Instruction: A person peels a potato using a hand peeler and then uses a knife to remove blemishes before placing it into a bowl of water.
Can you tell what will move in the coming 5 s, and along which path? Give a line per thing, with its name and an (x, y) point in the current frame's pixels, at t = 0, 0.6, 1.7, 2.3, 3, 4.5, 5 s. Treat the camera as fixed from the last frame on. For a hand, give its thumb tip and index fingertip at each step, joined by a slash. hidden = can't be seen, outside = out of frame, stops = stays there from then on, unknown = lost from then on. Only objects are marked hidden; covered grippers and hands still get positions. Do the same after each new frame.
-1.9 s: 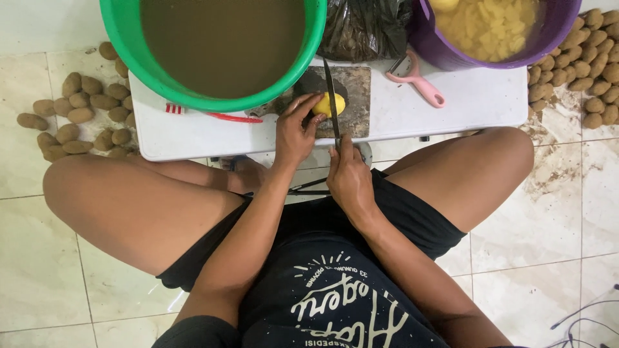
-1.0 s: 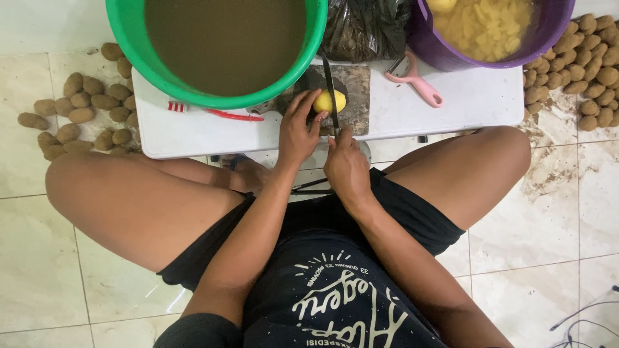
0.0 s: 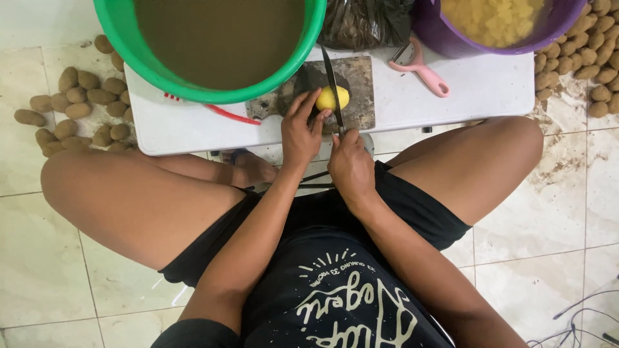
kitchen knife: (335, 93) (330, 95) (367, 101) (361, 103) (354, 99) (344, 97) (350, 99)
left hand: (324, 108)/(318, 88) (327, 109)/(318, 89) (348, 115)/(341, 84) (324, 116)/(315, 92) (329, 108)/(322, 95) unknown
right hand: (334, 136)/(347, 145) (330, 136)/(343, 142) (371, 136)/(372, 138) (366, 139)/(368, 140) (351, 141)/(361, 135) (351, 140)/(355, 135) (357, 138)/(362, 133)

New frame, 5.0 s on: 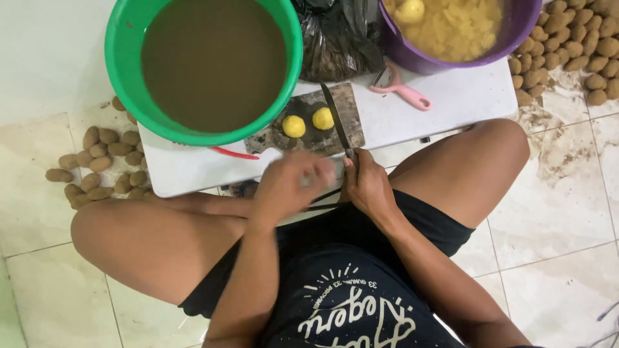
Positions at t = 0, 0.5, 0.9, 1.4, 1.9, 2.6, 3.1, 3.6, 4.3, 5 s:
kitchen knife: (337, 122) (327, 122) (327, 122) (328, 122) (329, 122) (331, 122) (339, 143) (348, 146) (375, 125) (369, 126)
left hand: (307, 177)/(307, 174) (310, 103)/(317, 89) (321, 96)/(318, 85) (323, 97)/(319, 85) (325, 99)/(320, 89) (319, 123)/(337, 109) (319, 127)/(314, 100) (329, 128)/(309, 112) (327, 123)/(324, 101) (321, 99)/(322, 97)
right hand: (347, 156)/(353, 151) (334, 161)/(343, 152) (333, 161)/(343, 154) (332, 160)/(345, 152) (333, 159)/(346, 153) (335, 160)/(346, 160) (354, 188)/(364, 188) (360, 186)/(368, 184) (377, 163)/(388, 157) (373, 164)/(383, 158)

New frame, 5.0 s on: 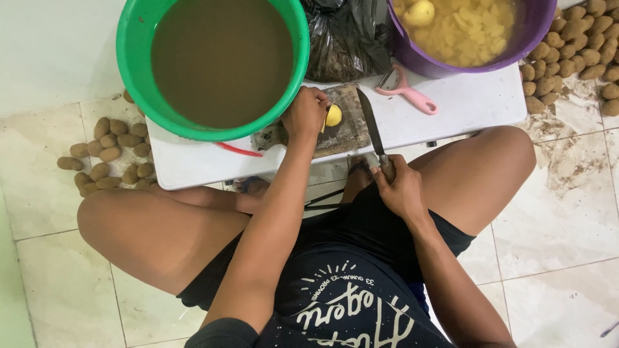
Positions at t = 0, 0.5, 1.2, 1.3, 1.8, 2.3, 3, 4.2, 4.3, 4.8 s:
kitchen knife: (372, 130) (374, 133) (375, 133) (373, 131) (361, 139) (352, 142) (358, 132) (341, 123) stops
left hand: (326, 102)/(327, 100) (332, 106)/(326, 107) (330, 12)/(331, 3) (328, 39)/(331, 39) (315, 124)/(315, 113) (336, 125)/(323, 103) (329, 127)/(327, 105) (328, 124)/(327, 110) stops
right hand: (375, 169)/(385, 163) (376, 170)/(386, 163) (376, 169)/(386, 164) (375, 169)/(385, 164) (369, 176)/(376, 166) (356, 179)/(364, 172) (363, 170)/(373, 154) (344, 159)/(356, 149) (343, 158)/(354, 148) (342, 159)/(353, 155)

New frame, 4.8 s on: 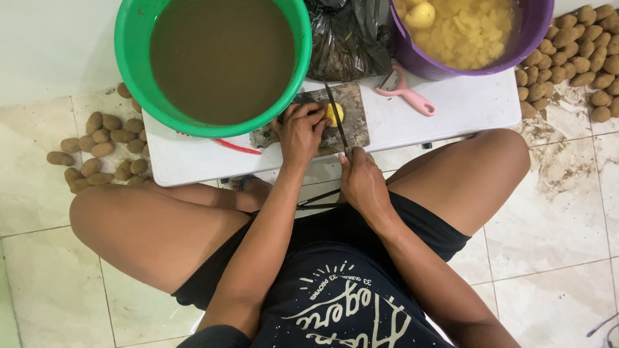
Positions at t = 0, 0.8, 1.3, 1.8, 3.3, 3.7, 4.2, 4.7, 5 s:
kitchen knife: (339, 123) (337, 124) (337, 124) (337, 123) (335, 130) (340, 135) (342, 142) (378, 150) (380, 142)
left hand: (326, 121)/(325, 112) (326, 121)/(326, 110) (325, 121)/(326, 110) (324, 120)/(326, 109) (333, 108)/(336, 107) (331, 111)/(340, 104) (325, 114)/(340, 108) (343, 141)/(339, 105) (338, 125)/(346, 119)
right hand: (342, 158)/(352, 154) (338, 159)/(349, 163) (338, 159)/(352, 159) (338, 160)/(352, 158) (336, 160)/(349, 161) (340, 168)/(351, 173) (343, 178)/(355, 182) (386, 183)/(393, 182) (389, 174)/(393, 177)

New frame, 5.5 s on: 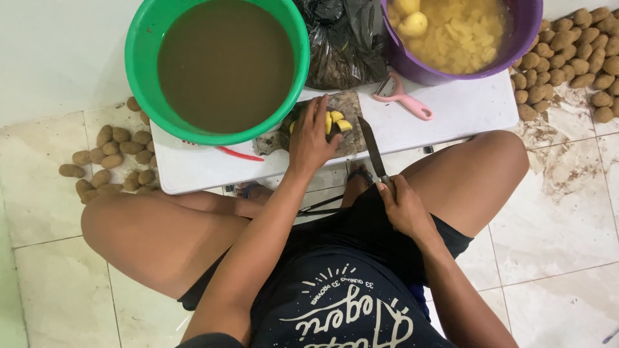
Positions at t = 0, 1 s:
left hand: (336, 138)/(327, 99) (336, 136)/(346, 105)

